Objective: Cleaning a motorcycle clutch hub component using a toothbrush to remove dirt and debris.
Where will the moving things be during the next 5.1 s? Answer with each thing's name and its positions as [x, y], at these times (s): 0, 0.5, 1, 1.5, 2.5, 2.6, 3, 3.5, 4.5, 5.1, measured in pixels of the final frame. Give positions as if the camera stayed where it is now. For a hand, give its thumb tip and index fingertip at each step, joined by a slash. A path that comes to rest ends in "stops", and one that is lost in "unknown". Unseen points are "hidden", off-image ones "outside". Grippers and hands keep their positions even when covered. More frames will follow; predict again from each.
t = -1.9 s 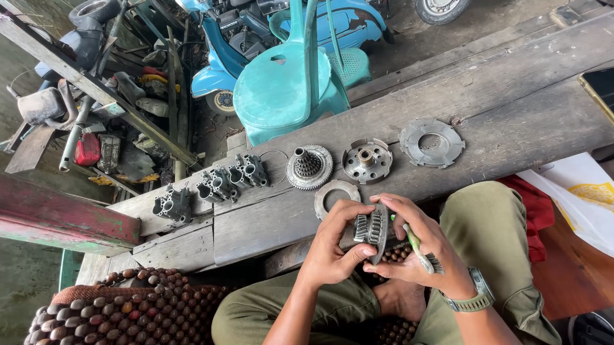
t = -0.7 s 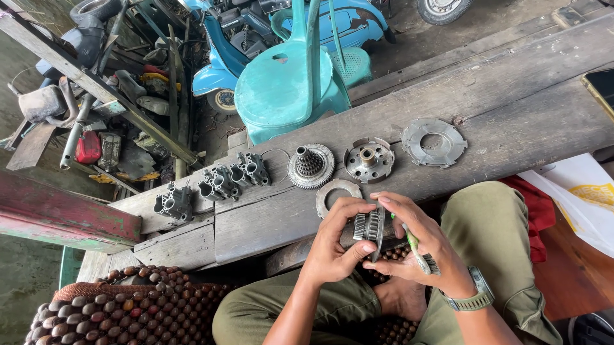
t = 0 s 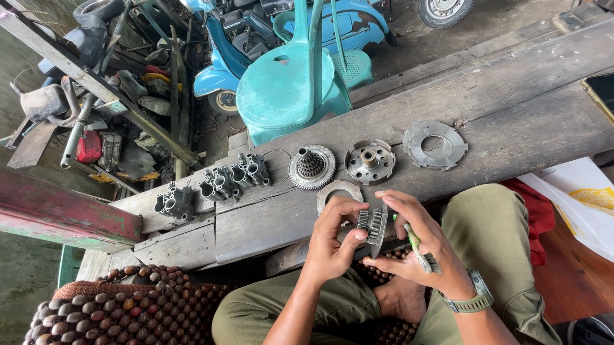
green and white toothbrush: [415, 245] [414, 247] [416, 246] [415, 247] [411, 251] [411, 250] [409, 249] [412, 244] [402, 253] [413, 237]
left hand: [363, 230]/[367, 208] [371, 244]/[375, 208] [365, 232]/[369, 208] [372, 246]/[375, 209] [373, 245]/[374, 209] [372, 246]/[374, 210] [372, 245]/[375, 209] [372, 245]/[373, 210] [366, 233]/[371, 199] [368, 232]/[372, 207]

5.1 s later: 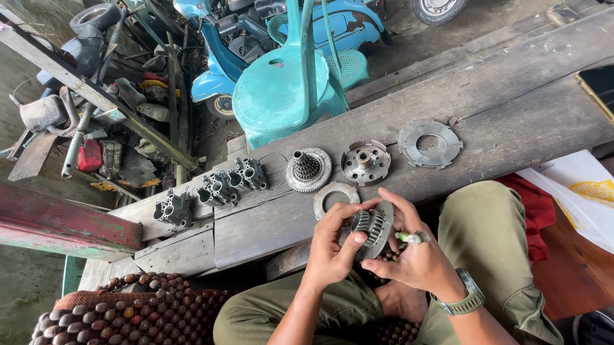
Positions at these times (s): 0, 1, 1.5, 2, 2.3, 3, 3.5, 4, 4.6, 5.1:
metal clutch hub with gears: [373, 229] [374, 229] [394, 219] [389, 220] [381, 229] [376, 236] stops
green and white toothbrush: [409, 238] [411, 238] [428, 222] [425, 225] [419, 234] [415, 240] [413, 241] [413, 243] [414, 245] [415, 240]
left hand: [363, 234]/[367, 208] [364, 235]/[369, 208] [329, 224]/[342, 190] [324, 217]/[338, 191] [341, 234]/[355, 201] [358, 243]/[366, 214] [359, 242]/[365, 212] [365, 246]/[364, 216] [365, 248]/[363, 216] [368, 262]/[365, 211]
right hand: [365, 262]/[382, 192] [365, 263]/[381, 197] [404, 239]/[388, 192] [398, 245]/[386, 193] [383, 259]/[385, 193] [376, 270]/[379, 202] [375, 268]/[380, 199] [368, 273]/[377, 201] [367, 273]/[376, 202] [372, 271]/[377, 201]

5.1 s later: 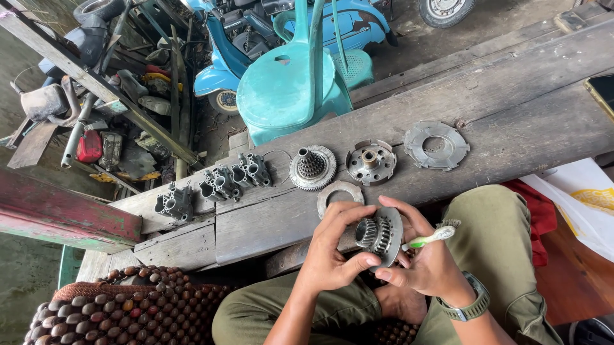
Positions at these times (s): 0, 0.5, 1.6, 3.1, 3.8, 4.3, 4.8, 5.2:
metal clutch hub with gears: [380, 236] [382, 235] [380, 235] [382, 239] [382, 237] [385, 243] [402, 228] [384, 231]
green and white toothbrush: [421, 241] [421, 242] [420, 244] [423, 242] [422, 242] [423, 243] [445, 232] [423, 241]
left hand: [374, 262]/[372, 210] [379, 256]/[377, 214] [376, 254]/[376, 209] [375, 259]/[377, 218] [374, 248]/[377, 217] [376, 262]/[379, 223] [346, 239]/[351, 195] [373, 239]/[380, 206]
right hand: [377, 271]/[383, 201] [379, 269]/[384, 200] [376, 269]/[383, 198] [383, 274]/[382, 202] [383, 272]/[385, 201] [389, 278]/[381, 205] [408, 259]/[403, 192] [381, 269]/[390, 198]

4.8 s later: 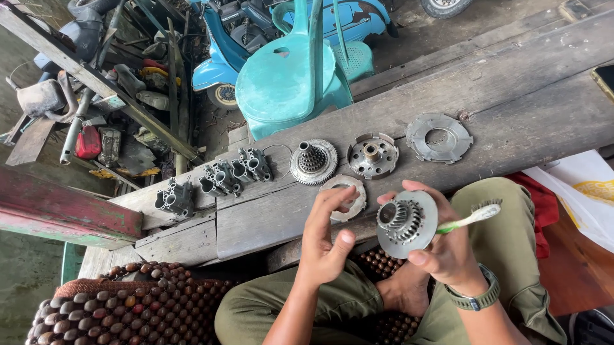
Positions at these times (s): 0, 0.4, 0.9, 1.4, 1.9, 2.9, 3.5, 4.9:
metal clutch hub with gears: [405, 222] [387, 226] [386, 227] [383, 228] [365, 217] [342, 205] [344, 206] [347, 210]
green and white toothbrush: [449, 226] [426, 235] [424, 237] [427, 231] [431, 211] [391, 215] [390, 218] [406, 211]
left hand: [348, 234]/[353, 190] [376, 234]/[383, 201] [378, 238]/[381, 206] [376, 242]/[374, 207] [367, 240]/[355, 203] [360, 227]/[333, 202] [362, 229]/[335, 204] [365, 235]/[338, 208]
right hand: [412, 254]/[406, 185] [383, 263]/[393, 191] [381, 263]/[389, 194] [397, 270]/[391, 190] [404, 219]/[405, 189] [393, 232]/[396, 202] [393, 230]/[389, 207] [411, 227]/[411, 203]

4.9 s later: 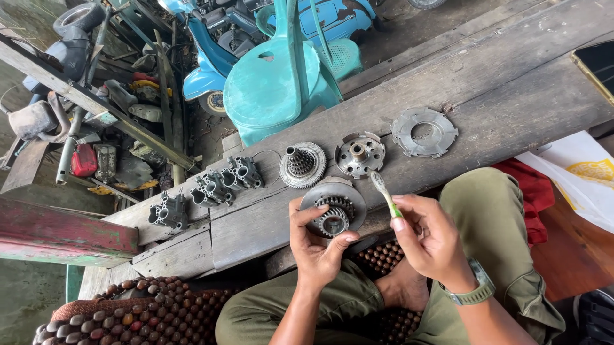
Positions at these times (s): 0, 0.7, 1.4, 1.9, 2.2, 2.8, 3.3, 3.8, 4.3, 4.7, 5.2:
green and white toothbrush: [393, 208] [377, 226] [387, 210] [387, 204] [381, 216] [376, 224] [384, 222] [378, 222] [387, 215] [377, 224] [372, 228]
left hand: [353, 236]/[325, 210] [350, 235]/[322, 210] [349, 227]/[325, 204] [335, 216]/[327, 201] [336, 219]/[296, 187] [344, 228]/[306, 189] [345, 232]/[305, 194] [346, 234]/[306, 197] [341, 231]/[302, 195] [332, 227]/[297, 194] [334, 224]/[292, 197]
right hand: [399, 223]/[398, 199] [383, 235]/[374, 220] [392, 224]/[389, 202] [388, 217]/[386, 197] [388, 229]/[383, 207] [384, 235]/[373, 214] [392, 234]/[388, 212] [382, 233]/[375, 216] [390, 226]/[390, 207] [383, 236]/[380, 215] [379, 240]/[372, 220]

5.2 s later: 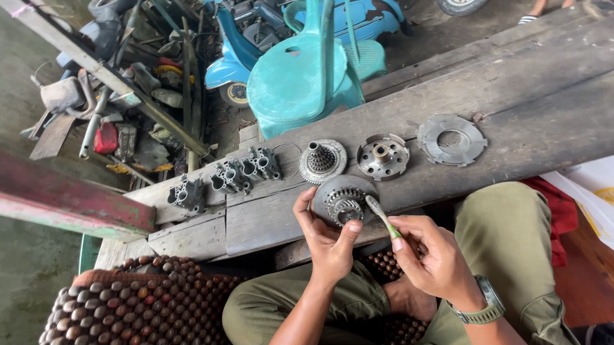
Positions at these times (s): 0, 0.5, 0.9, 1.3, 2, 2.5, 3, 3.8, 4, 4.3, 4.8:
green and white toothbrush: [391, 230] [390, 224] [394, 223] [389, 231] [406, 219] [392, 222] [391, 222] [386, 225] [388, 221] stops
left hand: [355, 222]/[314, 191] [361, 225]/[320, 185] [355, 228]/[321, 185] [348, 225]/[317, 184] [356, 228]/[319, 187] [355, 222]/[320, 184] [343, 221]/[319, 185] [345, 221]/[318, 187] [349, 221]/[317, 192] [349, 222]/[314, 198] [357, 224]/[321, 189]
right hand: [398, 242]/[392, 222] [397, 241]/[393, 216] [402, 238]/[398, 214] [395, 243]/[387, 225] [404, 229]/[405, 213] [397, 234]/[393, 216] [395, 234]/[392, 219] [388, 238]/[387, 221] [389, 236]/[388, 217] [401, 236]/[398, 213] [396, 235]/[390, 215]

